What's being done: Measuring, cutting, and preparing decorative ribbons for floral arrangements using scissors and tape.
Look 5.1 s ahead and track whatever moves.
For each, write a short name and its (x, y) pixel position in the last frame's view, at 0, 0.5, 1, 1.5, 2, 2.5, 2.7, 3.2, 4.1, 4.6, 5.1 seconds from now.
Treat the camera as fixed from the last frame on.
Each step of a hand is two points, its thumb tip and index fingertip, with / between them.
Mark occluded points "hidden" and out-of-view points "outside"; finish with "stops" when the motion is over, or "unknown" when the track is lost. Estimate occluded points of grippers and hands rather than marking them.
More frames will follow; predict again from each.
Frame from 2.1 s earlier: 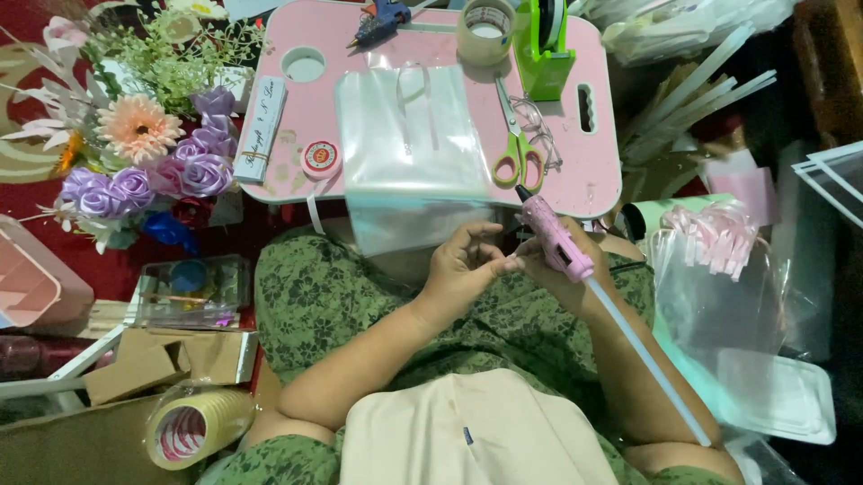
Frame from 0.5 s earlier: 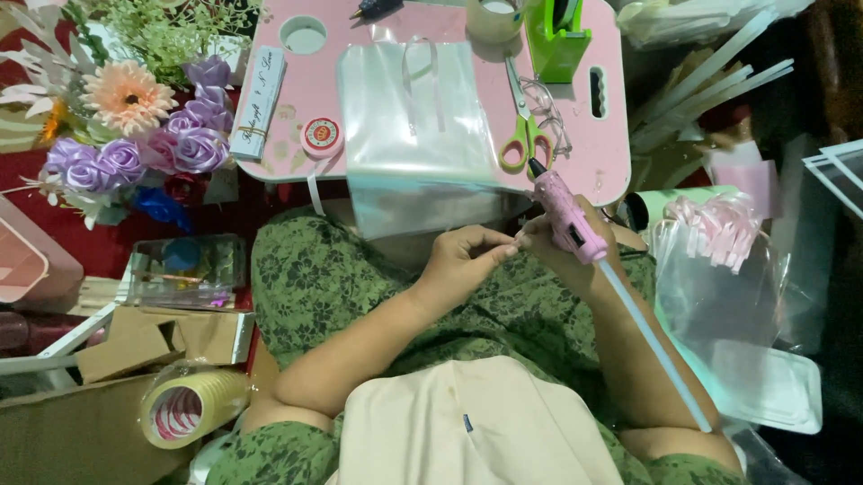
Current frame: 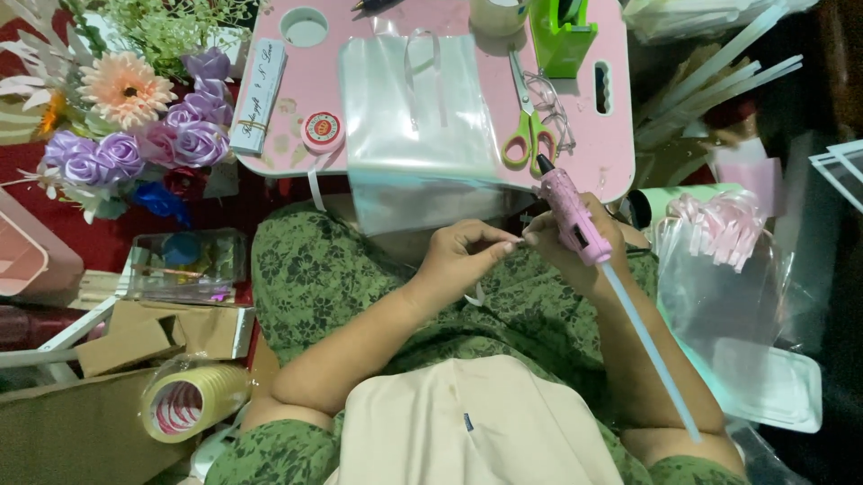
pink hot glue gun: (573, 216) (582, 219) (570, 245) (544, 244) (544, 239) (545, 242) (544, 242) (553, 240) (542, 240) (541, 240) (536, 245)
pale pink ribbon strip: (496, 259) (485, 264) (473, 257) (467, 262) (463, 263) (465, 263) (465, 262) (468, 262) (462, 259) stops
left hand: (511, 241)/(513, 235) (509, 233)/(510, 225) (486, 210)/(485, 204) (488, 212)/(481, 210) (486, 213)/(480, 210) (488, 218)/(481, 213) (490, 218)/(482, 212) (483, 219)/(480, 212) (474, 218)/(462, 192) stops
right hand: (537, 227)/(552, 213) (541, 232)/(558, 220) (540, 252)/(555, 241) (531, 253)/(545, 244) (527, 251)/(542, 244) (529, 252)/(543, 247) (530, 252)/(545, 249) (530, 254)/(546, 252) (523, 256)/(539, 257) (526, 246)/(544, 252) (522, 256)/(539, 256)

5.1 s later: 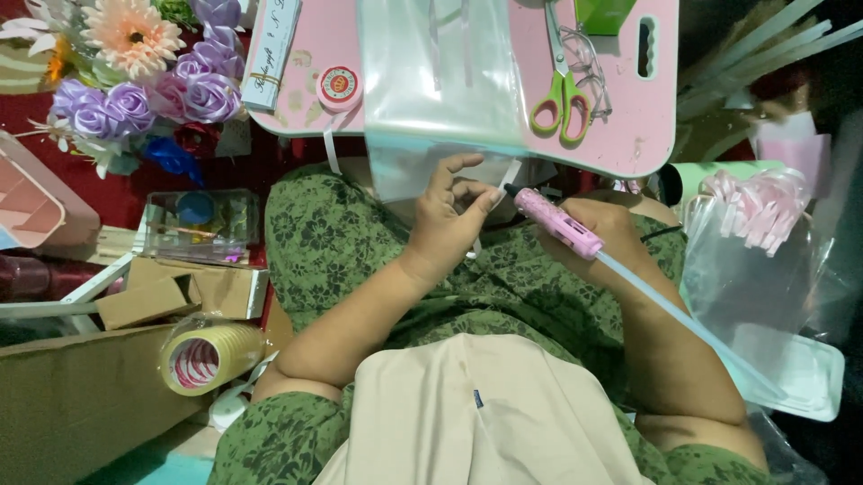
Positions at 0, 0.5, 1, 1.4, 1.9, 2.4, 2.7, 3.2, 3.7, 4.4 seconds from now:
pink hot glue gun: (558, 222) (675, 96) (647, 56) stops
pale pink ribbon strip: (477, 238) (475, 215) (467, 194) (463, 190) (472, 190) (477, 188) (480, 191) (480, 201) (469, 192) (482, 124)
left hand: (495, 193)/(482, 161) (482, 182)/(464, 150) (468, 158)/(445, 129) (461, 146)/(438, 125) (472, 155)/(448, 130) (478, 164)/(454, 137) (484, 164)/(460, 135) (475, 161)/(453, 138) (462, 157)/(444, 139) (396, 159)/(394, 148)
right hand: (543, 233)/(561, 234) (648, 129)/(665, 114) (645, 73)/(681, 45) (649, 51)/(671, 27) (485, 164)/(484, 175) (484, 165)/(485, 183) (488, 165)/(485, 181) (483, 167)/(490, 183) (470, 163)/(478, 173) (462, 53)/(463, 48)

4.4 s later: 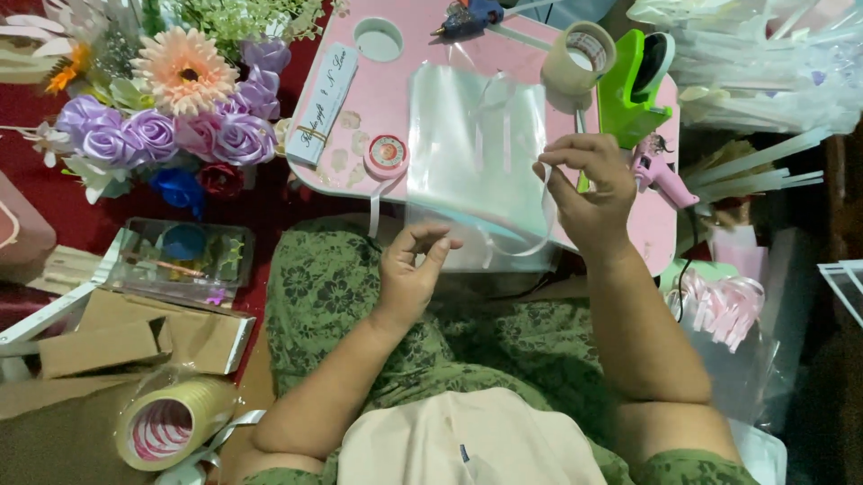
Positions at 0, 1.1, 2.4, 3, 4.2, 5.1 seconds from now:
pale pink ribbon strip: (547, 226) (578, 240) (531, 203) (504, 183) (502, 186) (499, 188)
left hand: (449, 240)/(449, 229) (467, 245)/(472, 239) (463, 185)/(469, 179) (445, 165)/(468, 163) (462, 165)/(469, 174) (434, 186)/(470, 175)
right hand: (537, 161)/(542, 159) (562, 182)/(565, 174) (494, 138)/(499, 140) (474, 125)/(480, 130) (475, 129)/(482, 136) (473, 132)/(475, 131)

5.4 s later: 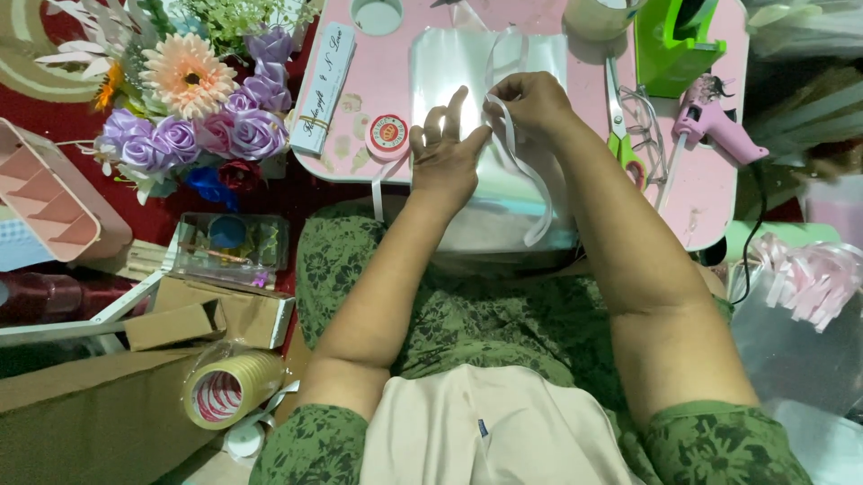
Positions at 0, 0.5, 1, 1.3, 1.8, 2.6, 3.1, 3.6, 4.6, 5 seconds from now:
pale pink ribbon strip: (519, 162) (524, 155) (492, 104) (490, 101) (493, 101) (501, 86) (500, 87) (502, 83) (539, 140) (544, 129)
left hand: (451, 166)/(489, 141) (446, 164)/(484, 120) (445, 159)/(476, 129) (452, 155)/(475, 136) stops
right hand: (486, 103)/(490, 103) (525, 83)/(533, 35) (520, 127)/(488, 131) (502, 122)/(483, 130) (498, 122)/(486, 129) (500, 147)/(496, 149) (496, 148)/(493, 144) (497, 152)/(495, 143) (596, 162)/(587, 145) (522, 199)/(552, 175)

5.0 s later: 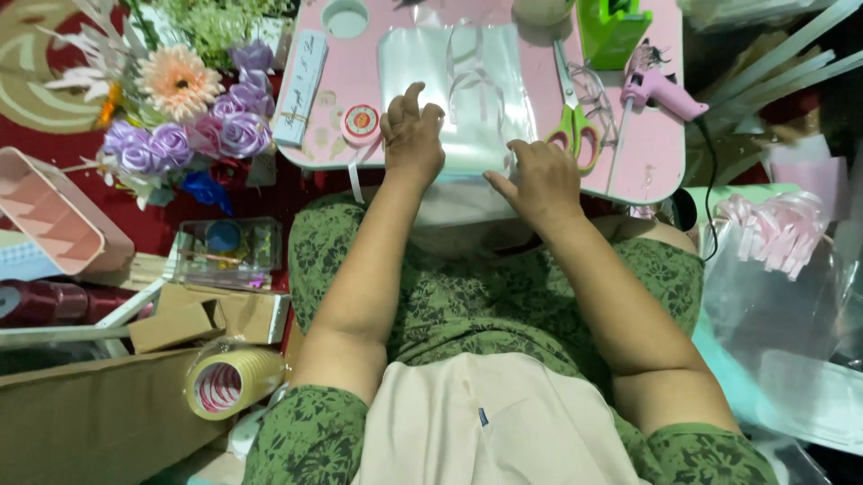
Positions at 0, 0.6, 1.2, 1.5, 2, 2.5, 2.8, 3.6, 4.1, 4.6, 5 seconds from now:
pink hot glue gun: (659, 90) (659, 90) (659, 90) (659, 90) (659, 90) (659, 90) (659, 90) (659, 90) (643, 88) (707, 87) (589, 155)
pale pink ribbon strip: (499, 108) (489, 76) (482, 72) (471, 38) (469, 48) (478, 55) (480, 59) (485, 58) (473, 58) (464, 67) (464, 66)
left hand: (422, 140)/(440, 124) (432, 128)/(439, 122) (423, 137)/(438, 126) (424, 136)/(438, 127) (432, 131)/(442, 122) (427, 111)/(436, 94) (480, 112)/(484, 119) (516, 117)/(509, 125) (493, 105)/(493, 113) (489, 112)/(483, 110) (493, 113)/(486, 100)
right hand: (488, 174)/(512, 149) (498, 107)/(498, 72) (482, 51)/(486, 30) (476, 44)/(486, 25) (484, 119)/(479, 108) (510, 105)/(509, 107) (513, 107)/(510, 111) (530, 112)/(528, 118) (657, 110)/(664, 79) (689, 118)/(694, 95) (577, 167)/(575, 161)

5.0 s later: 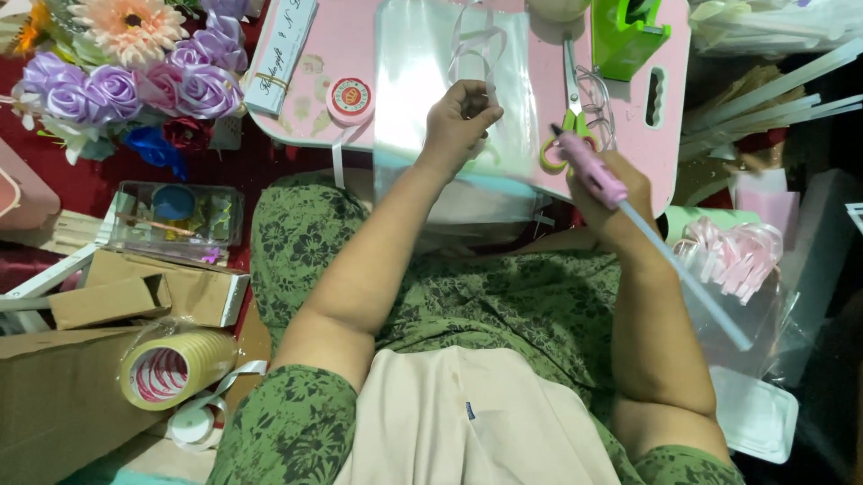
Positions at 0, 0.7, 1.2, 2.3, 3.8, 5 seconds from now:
pink hot glue gun: (589, 167) (547, 157) (545, 156) (544, 156) (542, 159) (651, 143)
right hand: (578, 180)/(577, 174) (548, 177)/(540, 170) (554, 179)/(556, 181) (557, 180)/(558, 182) (554, 183)/(557, 185) (653, 132)/(663, 153)

